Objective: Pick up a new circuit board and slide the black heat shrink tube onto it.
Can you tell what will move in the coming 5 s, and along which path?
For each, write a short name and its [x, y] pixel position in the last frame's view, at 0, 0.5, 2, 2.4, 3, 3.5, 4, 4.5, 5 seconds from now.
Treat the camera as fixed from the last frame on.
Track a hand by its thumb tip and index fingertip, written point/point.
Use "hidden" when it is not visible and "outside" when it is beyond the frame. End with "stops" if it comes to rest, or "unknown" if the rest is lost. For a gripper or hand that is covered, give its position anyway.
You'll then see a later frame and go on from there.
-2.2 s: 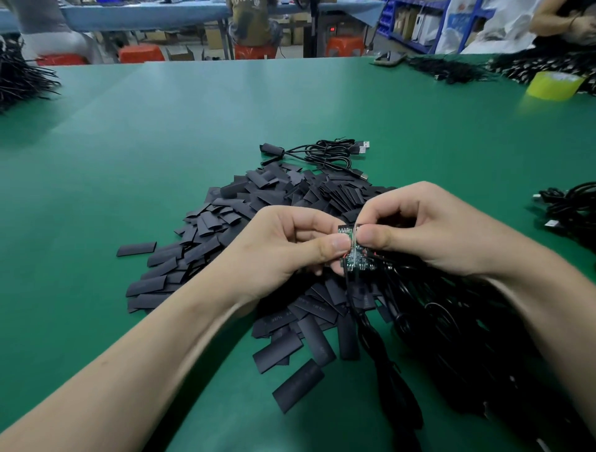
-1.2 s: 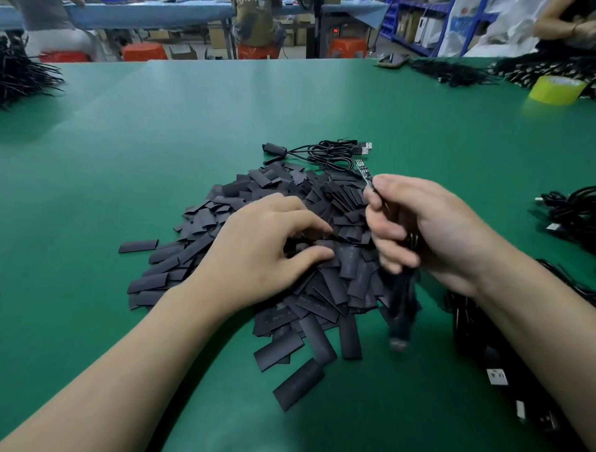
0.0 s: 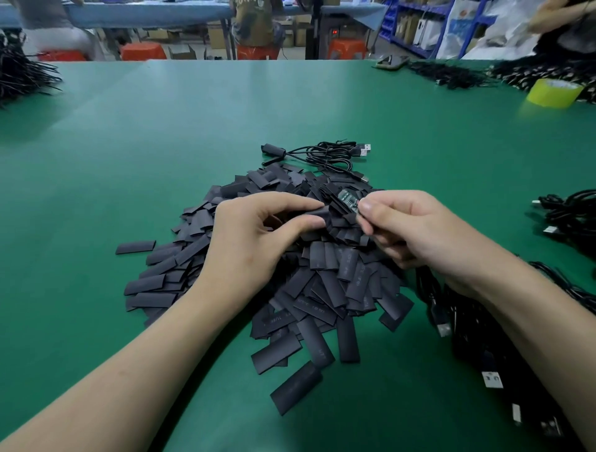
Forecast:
small green circuit board with black USB cable: [351, 201] [343, 222] [342, 223] [343, 223] [341, 223] [341, 233] [338, 226] [334, 212] [333, 207]
black heat shrink tube: [316, 216] [318, 218] [321, 222] [325, 227] [326, 225] [330, 233] [326, 227] [331, 211] [331, 206]
left hand: [318, 218]/[320, 205] [321, 223]/[322, 207] [326, 229]/[328, 211] [330, 237]/[332, 216] [330, 227]/[329, 210] [338, 234]/[338, 215] [333, 231]/[332, 212] [329, 215]/[317, 186] [341, 224]/[318, 187]
right hand: [357, 198]/[372, 233] [350, 222]/[372, 248] [352, 226]/[357, 224] [351, 225]/[353, 224] [350, 225]/[358, 225] [353, 236]/[361, 235] [352, 222]/[358, 237] [353, 216]/[357, 230] [346, 219]/[351, 234]

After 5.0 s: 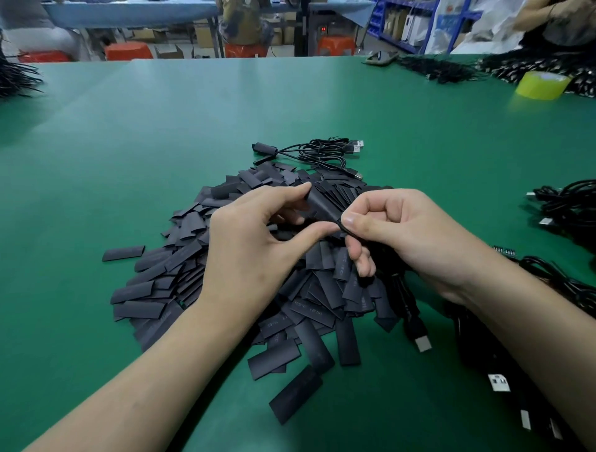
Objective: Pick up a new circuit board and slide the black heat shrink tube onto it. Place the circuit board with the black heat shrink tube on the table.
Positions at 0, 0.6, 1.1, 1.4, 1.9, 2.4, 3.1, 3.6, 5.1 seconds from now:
small green circuit board with black USB cable: [327, 206] [324, 191] [283, 131] [263, 150] stops
small green circuit board with black USB cable: hidden hidden [426, 242] [426, 242] [433, 235] [319, 253] [329, 245] [328, 249] [339, 206]
strip of joined circuit boards with black cables: [503, 252] [503, 252] [503, 252] [503, 252] [460, 237] [350, 242] [365, 233] [364, 235] [375, 271]
black heat shrink tube: [325, 205] [323, 189] [282, 130] [263, 150] stops
left hand: [336, 224]/[311, 186] [331, 215]/[306, 168] [340, 230]/[329, 200] [337, 228]/[330, 209] [335, 232]/[337, 215] [335, 234]/[335, 240] [335, 228]/[334, 236] [333, 230]/[336, 239] [344, 261]/[319, 235]
right hand: [341, 218]/[347, 234] [354, 214]/[350, 230] [299, 138]/[306, 134] [351, 167]/[353, 169] [436, 256]/[457, 229] [321, 268]/[336, 234] [335, 242]/[342, 245] [341, 247]/[342, 250] [336, 223]/[359, 226]

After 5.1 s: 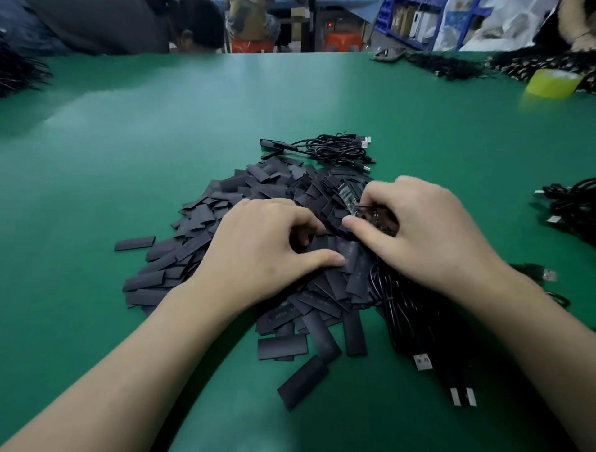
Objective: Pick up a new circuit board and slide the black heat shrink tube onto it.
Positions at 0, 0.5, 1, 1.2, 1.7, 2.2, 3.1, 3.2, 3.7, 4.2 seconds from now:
small green circuit board with black USB cable: [349, 199] [346, 210] [353, 198] [350, 201] [352, 205] [345, 217] [342, 221] [342, 221] [341, 228] [340, 227]
black heat shrink tube: hidden [329, 233] [334, 218] [333, 222] [320, 209] [324, 214] [324, 217] [324, 217] [326, 226] [332, 227]
left hand: [352, 254]/[327, 229] [332, 237]/[327, 227] [340, 232]/[337, 211] [344, 234]/[336, 207] [324, 214]/[321, 193] [326, 221]/[327, 200] [320, 223]/[322, 207] [318, 221]/[320, 204] [320, 221]/[326, 209] [334, 230]/[337, 214]
right hand: [345, 217]/[367, 220] [338, 228]/[353, 232] [346, 214]/[357, 223] [345, 218]/[357, 228] [356, 201]/[379, 230] [348, 215]/[365, 237] [347, 222]/[363, 241] [347, 221]/[363, 240] [348, 226]/[363, 243] [347, 223]/[351, 228]

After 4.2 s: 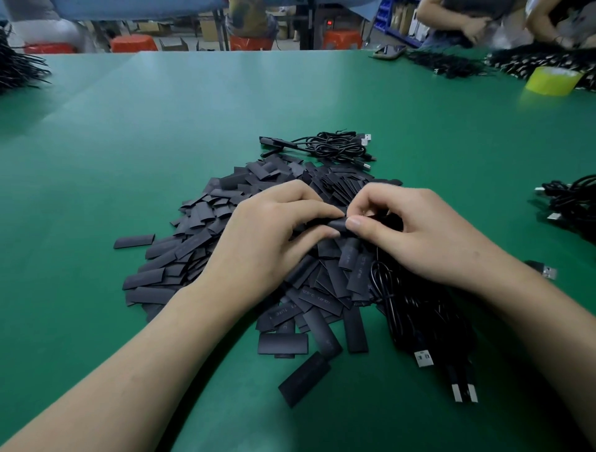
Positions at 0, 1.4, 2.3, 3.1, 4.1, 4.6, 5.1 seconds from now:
small green circuit board with black USB cable: [341, 225] [333, 207] [339, 205] [337, 196] [334, 182] [340, 138] [268, 136]
black heat shrink tube: [332, 225] [321, 208] [324, 206] [321, 198] [331, 181] [338, 137] [265, 137]
left hand: [334, 228]/[338, 212] [328, 212]/[333, 200] [335, 212]/[336, 198] [330, 202]/[329, 183] [324, 195]/[312, 173] [339, 203]/[328, 177] [327, 207]/[335, 198]
right hand: [348, 221]/[351, 226] [362, 206]/[358, 208] [363, 208]/[361, 208] [355, 206]/[355, 206] [354, 201]/[357, 207] [361, 148]/[367, 152] [314, 140]/[311, 134]

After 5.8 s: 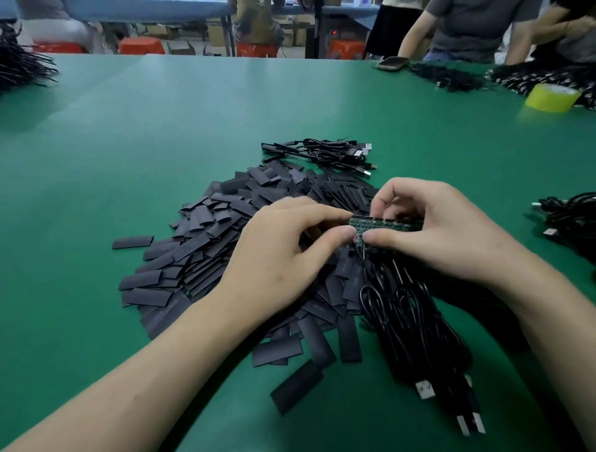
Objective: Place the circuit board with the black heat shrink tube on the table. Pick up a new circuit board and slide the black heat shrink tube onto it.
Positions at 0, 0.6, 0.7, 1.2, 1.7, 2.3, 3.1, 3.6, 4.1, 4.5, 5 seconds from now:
small green circuit board with black USB cable: [357, 232] [347, 236] [348, 237] [346, 216] [350, 209] [357, 187] [344, 210] [345, 207] [346, 217] [342, 230] [340, 234]
strip of joined circuit boards with black cables: [386, 228] [374, 247] [376, 249] [419, 228] [466, 234] stops
black heat shrink tube: hidden hidden hidden hidden hidden hidden [328, 221] [328, 234] [316, 213] [318, 226] [319, 230]
left hand: [348, 225]/[351, 217] [350, 233]/[351, 232] [350, 235]/[351, 232] [347, 217]/[345, 214] [344, 214]/[341, 208] [326, 249]/[328, 246] [330, 234]/[322, 207] [338, 238]/[336, 220] [319, 219]/[317, 202] [322, 233]/[321, 215] [321, 236]/[321, 218]
right hand: [361, 237]/[374, 220] [353, 228]/[360, 237] [358, 227]/[361, 234] [396, 215]/[403, 219] [365, 207]/[348, 251] [357, 201]/[368, 222] [339, 228]/[343, 239] [340, 223]/[349, 244] [350, 219]/[382, 249] [347, 230]/[377, 258] [343, 236]/[379, 260]

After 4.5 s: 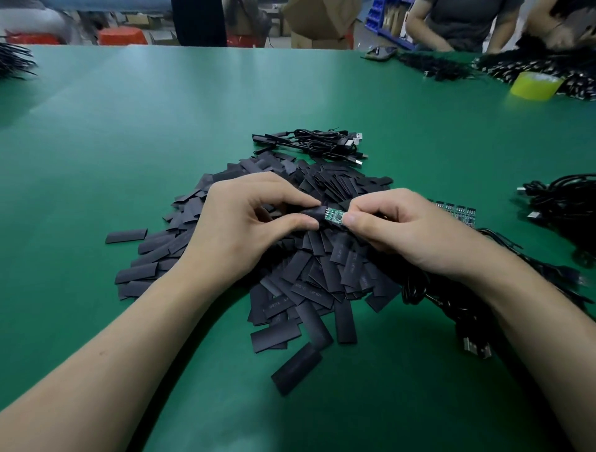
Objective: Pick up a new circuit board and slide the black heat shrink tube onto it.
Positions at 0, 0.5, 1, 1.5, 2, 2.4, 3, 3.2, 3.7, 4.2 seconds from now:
small green circuit board with black USB cable: [336, 217] [334, 221] [336, 233] [333, 216] [329, 217] [329, 217] [324, 213] [323, 209] [320, 201] [325, 189]
black heat shrink tube: [313, 213] [313, 218] [324, 233] [315, 213] [311, 216] [313, 217] [316, 213] [317, 209] [314, 200] [322, 188]
left hand: [317, 220]/[315, 203] [316, 223]/[316, 206] [328, 238]/[327, 220] [320, 215]/[318, 200] [322, 223]/[319, 207] [322, 221]/[323, 205] [325, 217]/[328, 203] [323, 213]/[324, 201] [324, 204]/[311, 179] [319, 200]/[307, 172]
right hand: [341, 217]/[371, 243] [337, 222]/[373, 245] [334, 234]/[366, 255] [343, 217]/[345, 212] [342, 219]/[343, 212] [342, 217]/[344, 213] [340, 211]/[343, 201] [340, 211]/[343, 206] [345, 204]/[346, 200] [348, 196]/[353, 194]

